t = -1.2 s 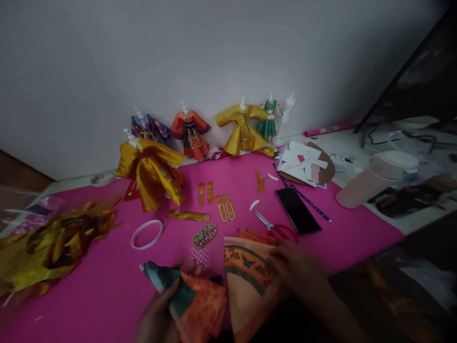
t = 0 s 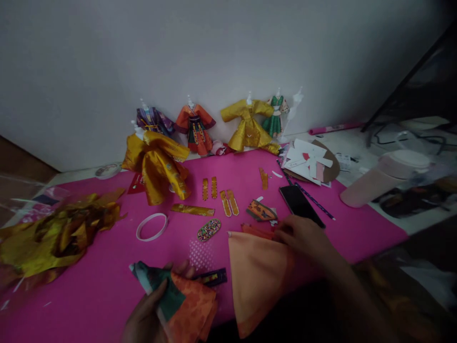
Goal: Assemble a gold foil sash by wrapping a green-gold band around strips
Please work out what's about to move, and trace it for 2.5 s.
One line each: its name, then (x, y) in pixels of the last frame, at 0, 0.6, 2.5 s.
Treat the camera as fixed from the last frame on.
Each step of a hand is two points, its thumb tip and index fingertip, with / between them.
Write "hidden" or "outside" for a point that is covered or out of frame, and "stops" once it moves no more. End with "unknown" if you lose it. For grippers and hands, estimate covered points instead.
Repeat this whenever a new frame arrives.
green and orange doll skirt: (181, 300) (179, 295) (225, 281)
plain peach cloth: (256, 276) (246, 280) (316, 276)
left hand: (174, 284)/(175, 265) (174, 277)/(177, 263) (226, 261)/(212, 240)
right hand: (279, 230)/(279, 234) (264, 287)/(259, 291) (327, 267)/(337, 277)

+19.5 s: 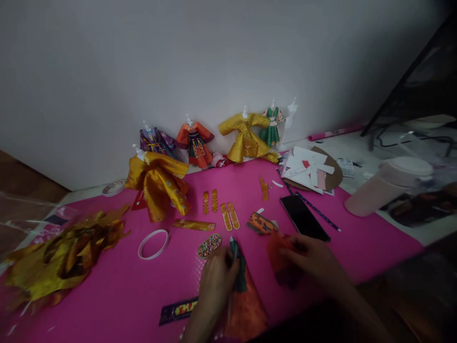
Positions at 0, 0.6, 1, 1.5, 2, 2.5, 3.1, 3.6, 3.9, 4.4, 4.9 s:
green and orange doll skirt: (243, 289) (245, 246) stops
orange doll top with purple cuffs: (283, 258) (257, 276) (256, 278) (255, 269) (253, 265) (260, 264) (251, 263) (249, 270) (248, 277) stops
left hand: (235, 261)/(234, 265) (249, 254)/(248, 256) (254, 257)/(251, 257) (250, 245)/(248, 246) (243, 246)/(239, 238) (242, 266)/(240, 273) (214, 264)/(216, 261) (208, 271)/(208, 266) (202, 271)/(205, 269) (200, 274)/(204, 271) (204, 278)/(208, 272)
right hand: (281, 248)/(285, 253) (250, 266)/(260, 266) (255, 273)/(258, 268) (263, 273)/(263, 265) (267, 278)/(262, 263) (276, 273)/(270, 257) (298, 267)/(288, 253) (306, 265)/(298, 254) (306, 265)/(299, 255) (306, 267)/(298, 257) (302, 276)/(293, 267)

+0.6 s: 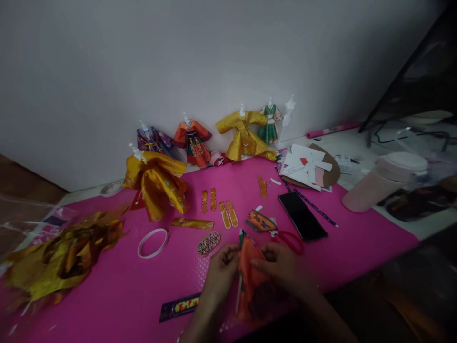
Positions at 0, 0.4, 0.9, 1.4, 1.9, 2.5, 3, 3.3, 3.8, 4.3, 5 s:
orange doll top with purple cuffs: (256, 272) (254, 275) (253, 266) (252, 262) (258, 261) (249, 260) (247, 267) (247, 273) (247, 277) (248, 276) (244, 273)
left hand: (247, 251)/(246, 253) (252, 254)/(248, 254) (248, 242)/(246, 243) (241, 243)/(237, 236) (239, 262)/(238, 270) (212, 261)/(214, 258) (205, 268)/(206, 264) (200, 268)/(203, 266) (197, 271)/(201, 268) (201, 275)/(206, 270) (217, 268)/(227, 277)
right hand: (248, 262)/(258, 263) (252, 270)/(255, 265) (260, 269)/(261, 262) (265, 274)/(260, 260) (273, 269)/(268, 253) (295, 263)/(285, 249) (303, 261)/(295, 250) (302, 261)/(296, 251) (302, 262)/(295, 253) (299, 272)/(291, 263) (254, 273)/(264, 290)

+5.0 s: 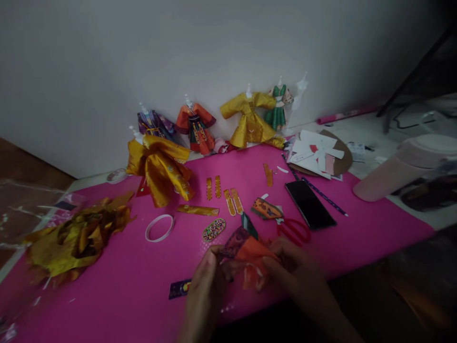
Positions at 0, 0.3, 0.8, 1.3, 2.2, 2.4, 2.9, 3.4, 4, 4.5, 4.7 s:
orange doll top with purple cuffs: (249, 257) (258, 255) (258, 257) (257, 258) (257, 266) (257, 266) (259, 262) (271, 257) (270, 258) (265, 261) (265, 257)
left hand: (223, 252)/(233, 261) (257, 267)/(248, 278) (254, 263)/(250, 274) (256, 260)/(252, 272) (238, 266)/(238, 276) (239, 263)/(238, 274) (239, 244)/(236, 258) (218, 248)/(218, 247) (268, 279)/(264, 286) (263, 280)/(264, 287) (266, 282)/(269, 289)
right hand: (260, 258)/(271, 274) (262, 258)/(267, 277) (271, 256)/(269, 280) (269, 261)/(264, 285) (266, 252)/(270, 269) (269, 248)/(270, 273) (276, 250)/(274, 277) (277, 240)/(272, 240) (271, 244)/(268, 242) (280, 255)/(282, 255) (274, 287)/(265, 284)

